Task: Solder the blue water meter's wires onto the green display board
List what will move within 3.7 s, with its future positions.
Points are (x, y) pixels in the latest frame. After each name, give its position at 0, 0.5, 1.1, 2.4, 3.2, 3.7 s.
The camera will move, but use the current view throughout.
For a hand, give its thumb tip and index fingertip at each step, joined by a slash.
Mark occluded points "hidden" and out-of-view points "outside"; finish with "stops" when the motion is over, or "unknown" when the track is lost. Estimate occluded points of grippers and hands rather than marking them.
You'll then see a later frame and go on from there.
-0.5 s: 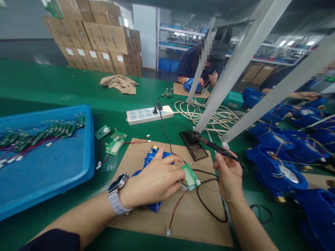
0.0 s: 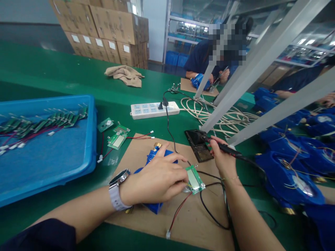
black and red soldering iron: (224, 148) (221, 165) (214, 198) (214, 205) (239, 211) (231, 205)
blue water meter: (158, 178) (158, 178) (157, 181) (165, 184) (170, 174) (176, 175)
left hand: (187, 183)/(184, 185) (188, 185)/(183, 187) (187, 185)/(183, 187) (184, 190)/(182, 196) (188, 186)/(187, 191) (187, 183)/(187, 188)

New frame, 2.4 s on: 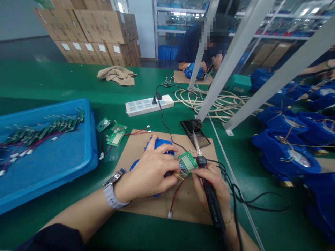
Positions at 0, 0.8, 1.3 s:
black and red soldering iron: (207, 183) (227, 172) (224, 171)
blue water meter: (155, 165) (159, 160) (163, 161)
left hand: (177, 171)/(176, 177) (182, 168)/(181, 173) (181, 166)/(181, 170)
right hand: (195, 175)/(194, 172) (219, 181)/(226, 170) (210, 176)/(209, 165)

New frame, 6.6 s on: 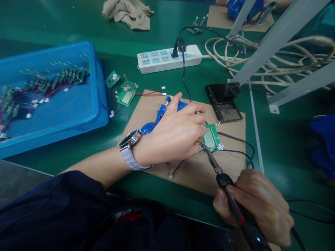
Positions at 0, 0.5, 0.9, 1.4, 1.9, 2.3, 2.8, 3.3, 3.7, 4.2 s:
black and red soldering iron: hidden hidden hidden (242, 166) (243, 168) (238, 167) (234, 165) (234, 167) (235, 167) (241, 167)
blue water meter: (170, 127) (170, 126) (167, 126) (166, 127) (166, 128) stops
left hand: (198, 137)/(193, 141) (200, 138)/(194, 141) (199, 138)/(194, 140) (199, 136)/(196, 138) (206, 143)/(198, 141) (205, 144)/(197, 143) (206, 146)/(196, 144) (204, 145)/(197, 143) (202, 145)/(197, 144) (203, 140)/(197, 144)

